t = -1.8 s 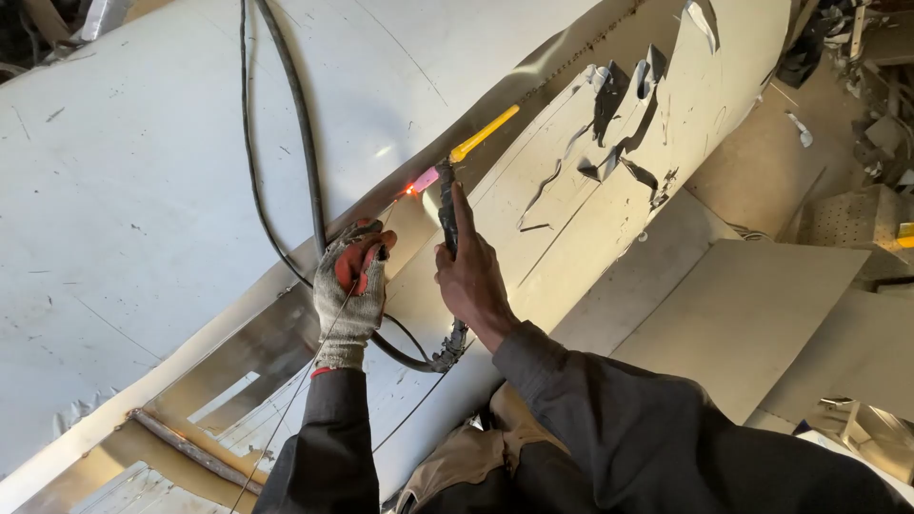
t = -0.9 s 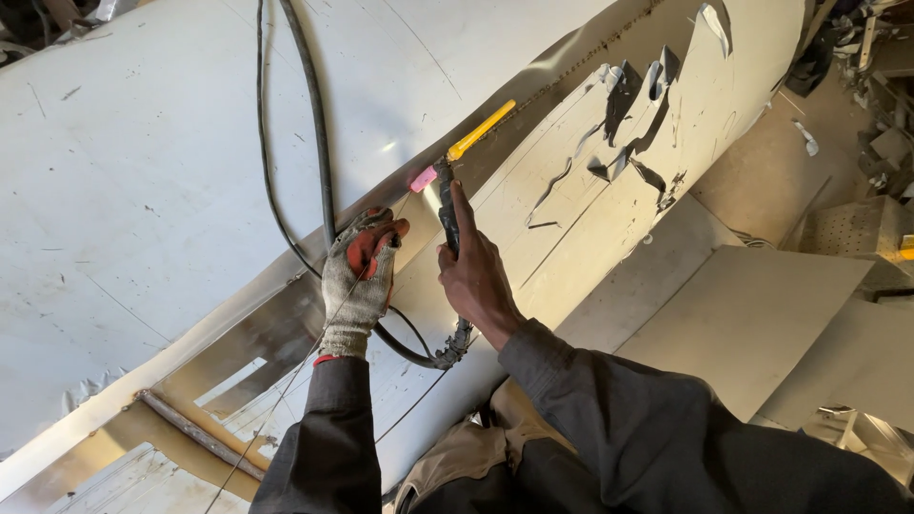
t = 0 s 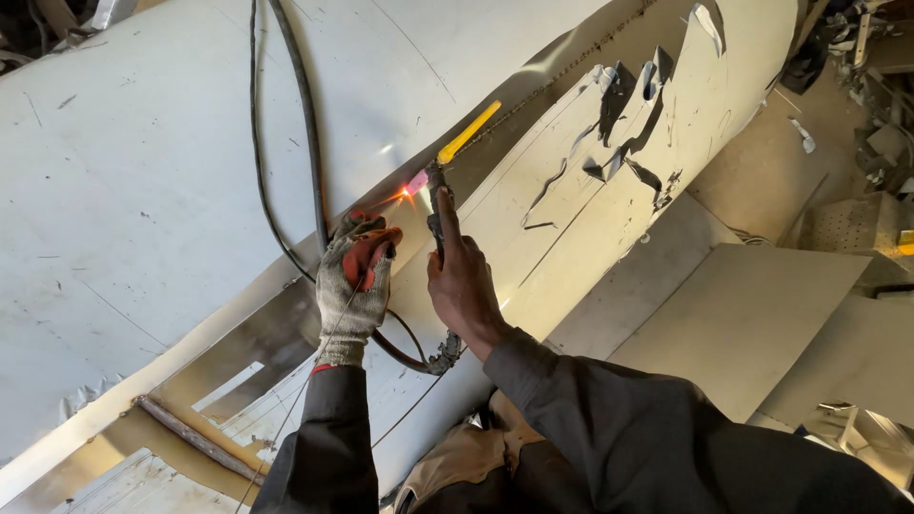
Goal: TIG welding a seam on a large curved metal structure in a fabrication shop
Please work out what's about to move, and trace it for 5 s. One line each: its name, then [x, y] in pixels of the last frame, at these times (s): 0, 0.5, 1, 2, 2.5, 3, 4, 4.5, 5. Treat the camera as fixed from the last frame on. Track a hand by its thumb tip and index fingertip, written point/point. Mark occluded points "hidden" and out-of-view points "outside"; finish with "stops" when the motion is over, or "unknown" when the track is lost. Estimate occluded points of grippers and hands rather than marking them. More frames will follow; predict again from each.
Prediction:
TIG torch with pink nozzle and yellow cap: [437, 204] [443, 205] [433, 212] [429, 218] [425, 215] [439, 209] [420, 219] stops
thin metal filler rod: [320, 351] [310, 354] [295, 368] [299, 368] [293, 369] [302, 368] [285, 378] stops
left hand: [391, 252]/[393, 222] [382, 259]/[385, 226] [382, 264]/[385, 228] [386, 254]/[381, 232] [362, 252]/[371, 215] [359, 260]/[368, 223] [352, 258]/[359, 220] [355, 258]/[362, 220] [360, 260]/[367, 223]
right hand: [435, 254]/[440, 190] [438, 252]/[452, 185] [432, 254]/[440, 190] [419, 261]/[420, 216] [424, 267]/[430, 203] [435, 251]/[449, 187] [421, 264]/[430, 198] [422, 269]/[429, 204] [416, 268]/[412, 225]

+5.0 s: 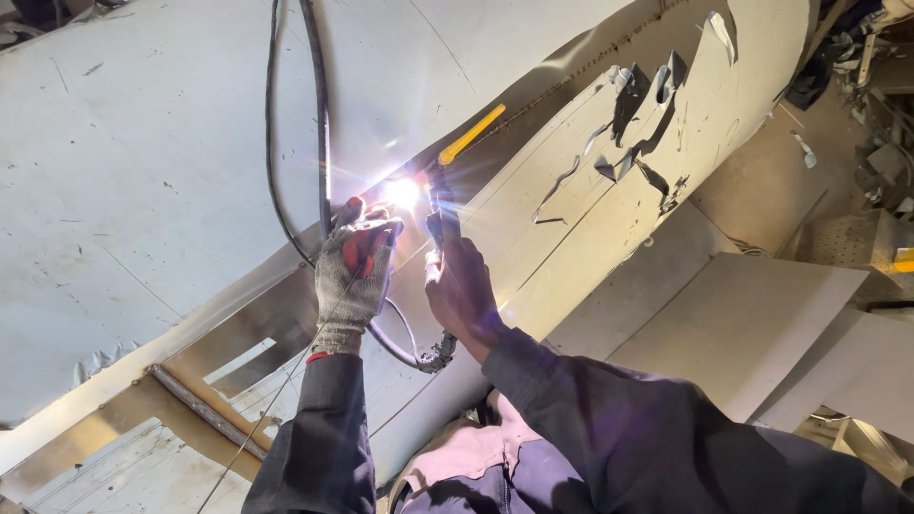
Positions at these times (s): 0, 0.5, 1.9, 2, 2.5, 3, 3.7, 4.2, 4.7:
TIG torch with pink nozzle and yellow cap: [438, 207] [435, 205] [426, 215] [426, 218] [427, 216] [442, 209] [483, 301] [453, 336] [417, 242]
thin metal filler rod: [307, 350] [315, 350] [296, 363] [296, 363] [308, 369] [313, 409] [179, 512] [182, 471] [184, 433]
left hand: [382, 239]/[390, 203] [382, 245]/[389, 206] [370, 252]/[379, 210] [371, 253]/[381, 211] [371, 255]/[402, 240] [398, 280]/[401, 263] [321, 293]/[300, 298] [206, 506]/outside [288, 258]/[301, 259]
right hand: [432, 252]/[429, 210] [434, 258]/[439, 193] [421, 269]/[432, 206] [418, 270]/[424, 208] [423, 273]/[433, 208] [440, 259]/[452, 192] [479, 360]/[525, 276] [437, 373]/[486, 295] [402, 278]/[437, 219]

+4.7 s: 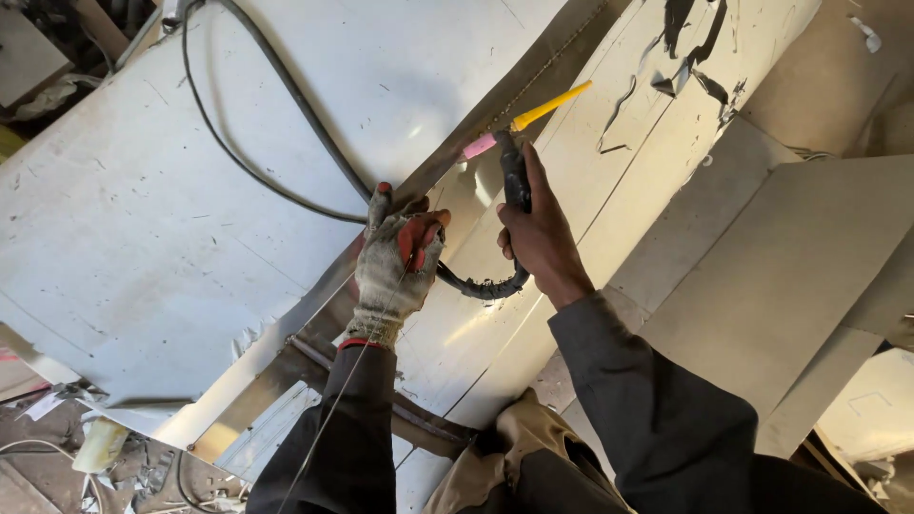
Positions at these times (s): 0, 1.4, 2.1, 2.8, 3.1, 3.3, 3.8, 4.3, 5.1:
TIG torch with pink nozzle and yellow cap: [514, 171] [497, 167] [489, 172] [496, 174] [488, 177] [486, 176] [482, 177] [483, 177] [478, 186]
thin metal filler rod: [351, 371] [392, 331] [387, 331] [382, 333] [375, 336] [376, 336] [380, 337] [371, 340] [367, 352]
left hand: [404, 204]/[414, 205] [428, 173]/[437, 172] [424, 180]/[436, 178] [421, 186]/[432, 181] [418, 186]/[429, 181] [418, 186]/[429, 181] [421, 187]/[432, 182] [412, 199]/[421, 191] [411, 205]/[420, 196]
right hand: [506, 208]/[529, 146] [491, 213]/[509, 149] [478, 226]/[490, 161] [486, 220]/[508, 158] [481, 222]/[501, 160] [481, 222]/[501, 156] [475, 228]/[479, 175] [475, 226]/[494, 158] [474, 232]/[490, 167]

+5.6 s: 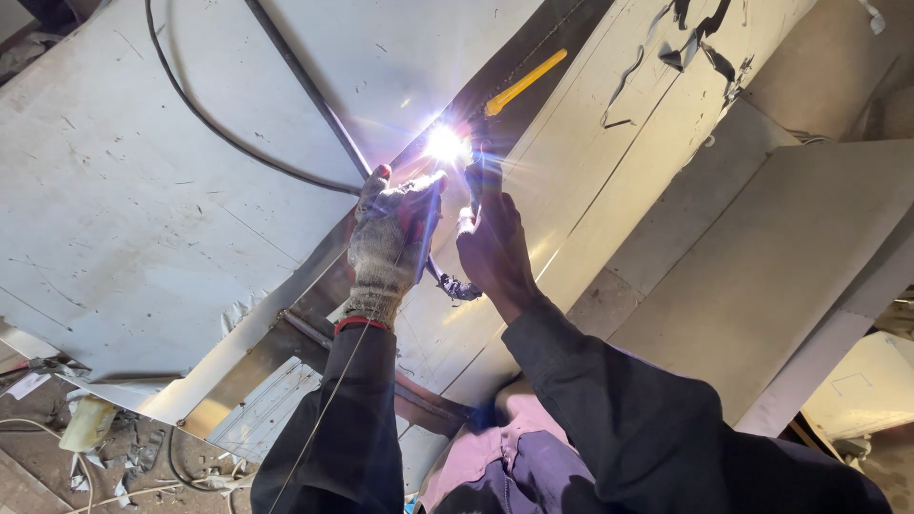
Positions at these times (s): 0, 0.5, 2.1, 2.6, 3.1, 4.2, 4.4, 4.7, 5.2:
TIG torch with pink nozzle and yellow cap: [480, 160] [482, 159] [472, 166] [615, 140] hidden [484, 191] [479, 191] [476, 191] [470, 190]
thin metal filler rod: [363, 331] [360, 333] [350, 342] [314, 364] [264, 405] [285, 397] stops
left hand: [411, 174]/[420, 163] [406, 182]/[416, 171] [402, 192]/[412, 176] [374, 228]/[387, 205] [318, 278]/[327, 271] [401, 218]/[406, 210] [401, 218]/[408, 208] [401, 219]/[405, 210] [417, 213]/[405, 202]
right hand: [469, 211]/[473, 155] [474, 209]/[494, 137] [463, 220]/[481, 145] [608, 177]/[656, 108] [707, 199]/[662, 84] [482, 230]/[491, 171] [479, 234]/[488, 174] [473, 239]/[484, 176] [466, 239]/[466, 193]

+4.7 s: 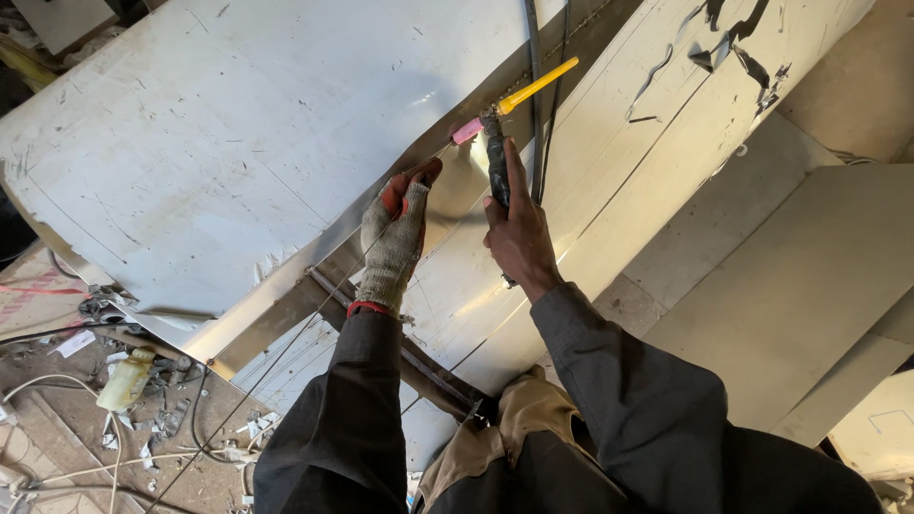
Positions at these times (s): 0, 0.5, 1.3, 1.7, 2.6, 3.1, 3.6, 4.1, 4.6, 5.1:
TIG torch with pink nozzle and yellow cap: [497, 154] [492, 156] [492, 150] [489, 155] [480, 157] [491, 155] [476, 162] [473, 164] [475, 164] [466, 169]
left hand: [426, 175]/[430, 168] [441, 172]/[430, 164] [412, 186]/[422, 173] [417, 183]/[426, 169] [414, 182]/[421, 175] [409, 190]/[417, 180] [407, 187]/[415, 178] [414, 187]/[418, 178] [398, 197]/[405, 187] [395, 202]/[407, 192]
right hand: [492, 200]/[506, 140] [485, 203]/[488, 158] [492, 195]/[498, 137] [487, 199]/[492, 140] [477, 209]/[482, 148] [488, 208]/[496, 147] [476, 215]/[483, 149] [463, 216]/[468, 157] [473, 217]/[478, 152] [469, 222]/[473, 158]

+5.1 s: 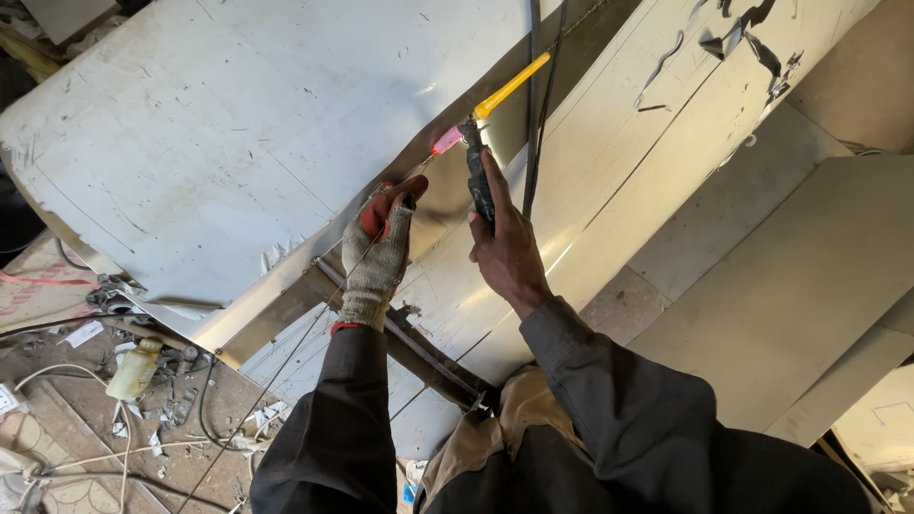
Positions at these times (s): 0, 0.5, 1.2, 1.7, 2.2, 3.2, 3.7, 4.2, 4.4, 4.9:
thin metal filler rod: [308, 330] [307, 332] [306, 334] [298, 337] [298, 338] [301, 337] [302, 342] [304, 342] [308, 343] [298, 345]
left hand: [404, 194]/[415, 184] [405, 194]/[417, 186] [399, 199]/[409, 188] [399, 200]/[410, 191] [398, 200]/[410, 189] [396, 203]/[403, 187] [397, 203]/[409, 189] [407, 197]/[417, 181] [407, 203]/[414, 190] [386, 214]/[383, 197]
right hand: [478, 215]/[483, 150] [470, 215]/[476, 156] [477, 215]/[481, 149] [474, 222]/[480, 157] [471, 223]/[477, 159] [474, 222]/[483, 158] [473, 225]/[480, 160] [468, 223]/[475, 159] [461, 224]/[464, 168] [472, 223]/[480, 159]

